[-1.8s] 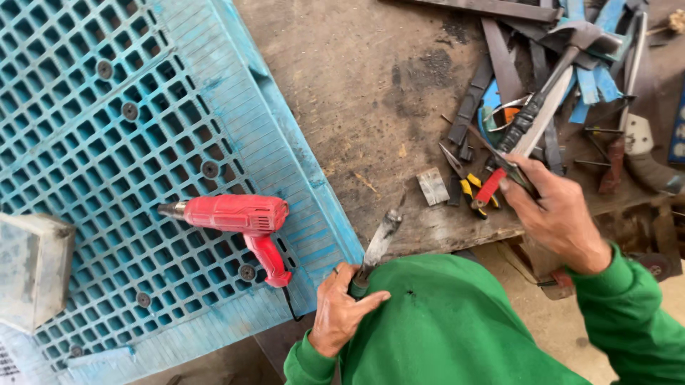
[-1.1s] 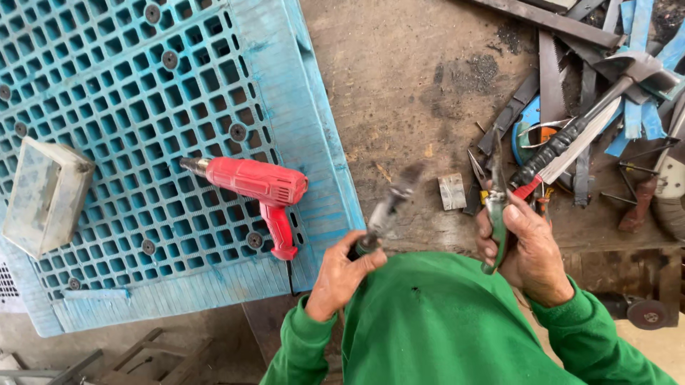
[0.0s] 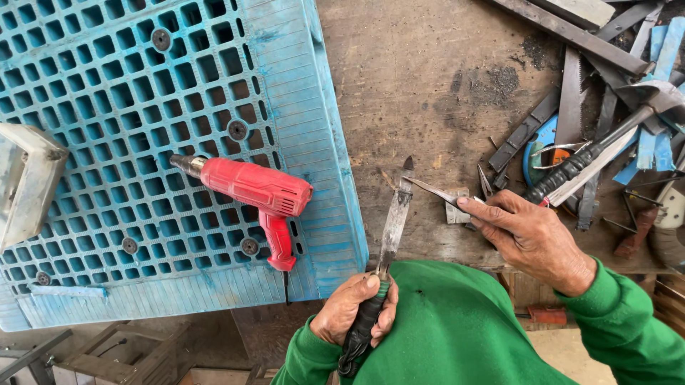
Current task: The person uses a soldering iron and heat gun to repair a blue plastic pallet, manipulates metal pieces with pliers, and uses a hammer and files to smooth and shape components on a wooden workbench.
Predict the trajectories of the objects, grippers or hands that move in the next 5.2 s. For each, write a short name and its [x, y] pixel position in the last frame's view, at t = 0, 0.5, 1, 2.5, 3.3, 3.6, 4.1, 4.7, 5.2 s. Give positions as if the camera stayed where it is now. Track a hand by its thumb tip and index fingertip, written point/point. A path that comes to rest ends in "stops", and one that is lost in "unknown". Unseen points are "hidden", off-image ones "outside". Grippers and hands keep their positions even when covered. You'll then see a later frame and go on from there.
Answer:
hooked knife with black and green handle: [386, 257] [389, 265] [391, 269] [394, 277] [394, 283] [393, 284] [393, 289] stops
thin file with silver handle: [456, 201] [476, 183] [480, 177] [482, 170] [460, 212] [457, 218] [456, 217] [468, 215] [470, 212]
left hand: [371, 274]/[392, 299] [374, 279]/[392, 306] [379, 285]/[395, 310] [384, 296]/[394, 321] [377, 299]/[391, 331] [379, 299]/[392, 330] [383, 303]/[395, 331] [384, 305]/[396, 334] [388, 306]/[399, 334]
right hand: [481, 229]/[462, 200] [487, 213]/[468, 185] [488, 209]/[469, 180] [488, 202]/[469, 172] [492, 231]/[453, 196] [493, 231]/[459, 200] [487, 236]/[455, 203] [493, 236]/[463, 204] [501, 238]/[467, 205]

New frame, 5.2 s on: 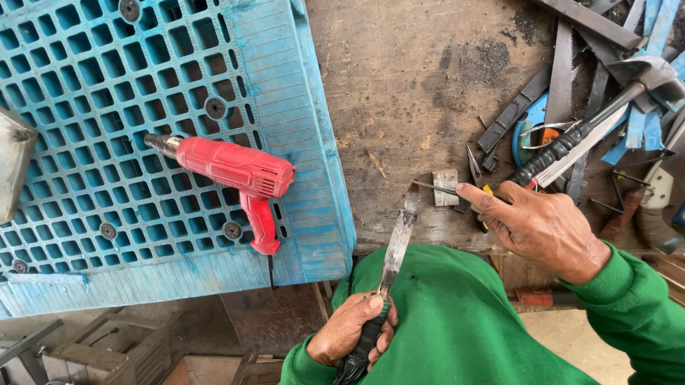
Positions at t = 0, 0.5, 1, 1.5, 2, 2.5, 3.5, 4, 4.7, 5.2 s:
hooked knife with black and green handle: [387, 276] [388, 272] [389, 272] [378, 266] [379, 263] [378, 255] [374, 298] [370, 299] [445, 247] [453, 238]
thin file with silver handle: [460, 195] [459, 198] [456, 205] [449, 205] [450, 193] [458, 201] [447, 183] [464, 199] [538, 243] [566, 205]
left hand: [377, 293]/[389, 321] [376, 292]/[389, 321] [383, 295]/[390, 315] [385, 291]/[375, 296] [386, 290]/[373, 291] [369, 279]/[383, 300] [352, 306]/[361, 351] [347, 306]/[358, 348] [443, 280]/[430, 280] [453, 272]/[443, 269]
right hand: [493, 221]/[457, 187] [493, 224]/[458, 187] [482, 225]/[454, 190] [473, 219]/[448, 185] [469, 219]/[445, 187] [473, 216]/[458, 191] [464, 195]/[449, 178] [484, 219]/[474, 196] [549, 259]/[572, 248] [579, 231]/[605, 215]

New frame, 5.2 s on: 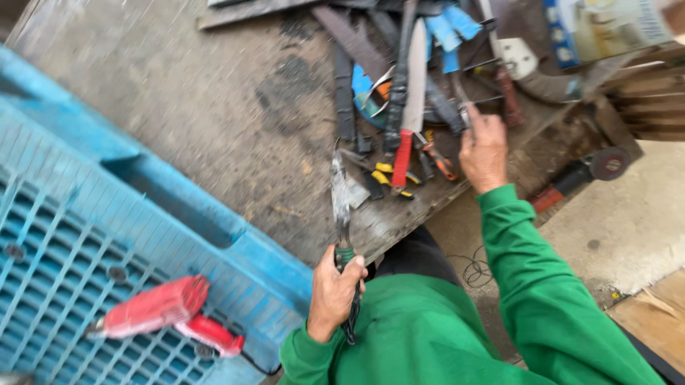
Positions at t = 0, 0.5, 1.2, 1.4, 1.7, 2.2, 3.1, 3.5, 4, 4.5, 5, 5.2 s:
hooked knife with black and green handle: [342, 230] [313, 252] [273, 333] [272, 333] [266, 320] [262, 313] [255, 313] [254, 312] [253, 313] [248, 315] [252, 312] [257, 317]
thin file with silver handle: [463, 109] [474, 94] stops
small sharpening stone: [353, 194] [345, 173] [328, 249] [321, 255] [306, 247] [285, 233] [276, 241] [270, 241] [268, 245] [261, 244] [259, 247] [292, 216]
left hand: [359, 258]/[356, 259] [324, 278]/[326, 277] [270, 364]/[288, 352] [266, 364]/[283, 356] [265, 345]/[277, 343] [268, 339]/[261, 333] [260, 337]/[253, 329] [261, 338]/[256, 333] [259, 337]/[253, 328] [254, 337]/[249, 330] [256, 336]/[253, 326] [257, 341]/[268, 337]
right hand: [467, 131]/[471, 104] [339, 193]/[346, 156] [333, 257]/[307, 253] [321, 267]/[300, 259] [296, 275]/[296, 242] [274, 264]/[259, 244] [266, 265]/[250, 249] [261, 266]/[244, 249] [258, 269]/[241, 253] [253, 271]/[230, 256] [250, 269]/[228, 252] [280, 230]/[275, 203]

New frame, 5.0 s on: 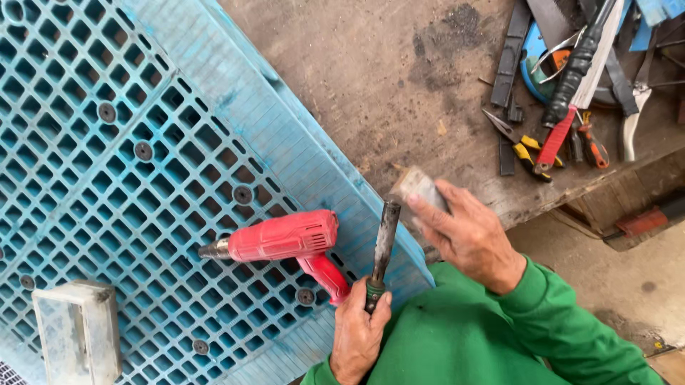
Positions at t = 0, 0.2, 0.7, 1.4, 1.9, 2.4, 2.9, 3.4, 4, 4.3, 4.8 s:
hooked knife with black and green handle: [380, 265] [385, 271] [390, 265] [395, 272] [394, 266] [396, 275] [396, 271] [394, 268] [396, 263] [395, 260] [398, 265]
small sharpening stone: [418, 191] [452, 167] [420, 184] [422, 185] [418, 167] [425, 191] [422, 176] [423, 176] [422, 168] [420, 165] [425, 171]
left hand: [386, 292]/[377, 281] [388, 297]/[393, 298] [374, 284]/[401, 300] [379, 287]/[404, 306] [381, 289]/[404, 307] [381, 290]/[404, 309] [382, 290]/[404, 307] [381, 293]/[407, 312] [384, 292]/[407, 307] stops
right hand: [421, 209]/[415, 181] [460, 174]/[452, 145] [431, 214]/[430, 178] [432, 204]/[430, 173] [433, 204]/[430, 176] [434, 205]/[431, 177] [437, 207]/[433, 181] [437, 216]/[436, 190] [436, 209]/[435, 183] [436, 210]/[434, 182] [440, 204]/[439, 177]

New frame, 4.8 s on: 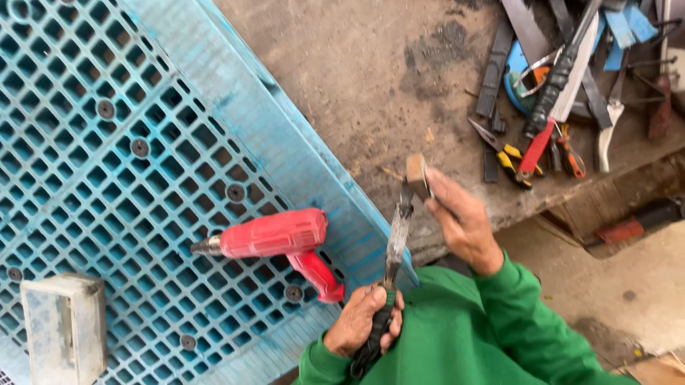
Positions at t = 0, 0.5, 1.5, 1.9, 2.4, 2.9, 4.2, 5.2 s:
hooked knife with black and green handle: [392, 267] [418, 284] [481, 266] [490, 271] [493, 271] [494, 274] stops
small sharpening stone: [417, 176] [477, 154] [489, 146] [489, 153] [493, 158] [491, 161] [482, 169] [479, 167]
left hand: [378, 291]/[399, 308] [413, 309]/[433, 316] [480, 292]/[505, 301] [486, 293]/[510, 299] [483, 295]/[519, 309] [493, 298]/[517, 307] [481, 300]/[516, 309] [487, 304]/[521, 314]
right hand: [432, 208]/[431, 182] [483, 185]/[482, 155] [511, 177]/[491, 158] [509, 173]/[489, 159] [520, 172]/[491, 162] [519, 176]/[486, 164] [501, 179]/[479, 170] [501, 190]/[486, 167]

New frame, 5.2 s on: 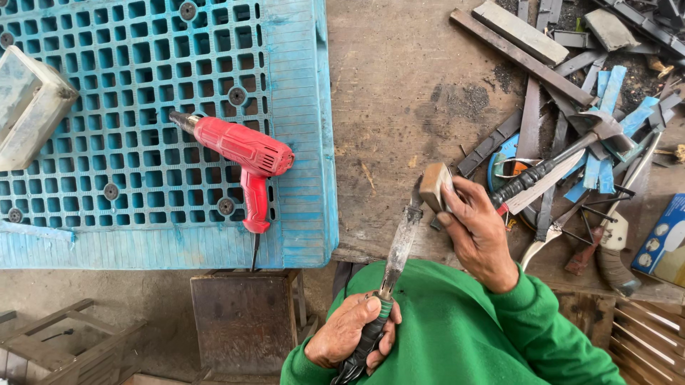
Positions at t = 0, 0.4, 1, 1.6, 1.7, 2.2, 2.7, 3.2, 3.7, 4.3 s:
small sharpening stone: [436, 186] [430, 177] [429, 185] [428, 195] [427, 170] [472, 148] [440, 194] [426, 202] [436, 184] [440, 199]
right hand: [441, 216]/[440, 187] [438, 216]/[434, 188] [435, 218]/[432, 190] [436, 209]/[433, 180] [436, 205]/[433, 177] [474, 176]/[478, 146] [450, 224]/[449, 193] [435, 222]/[435, 190] [441, 222]/[440, 191] [451, 222]/[447, 185]

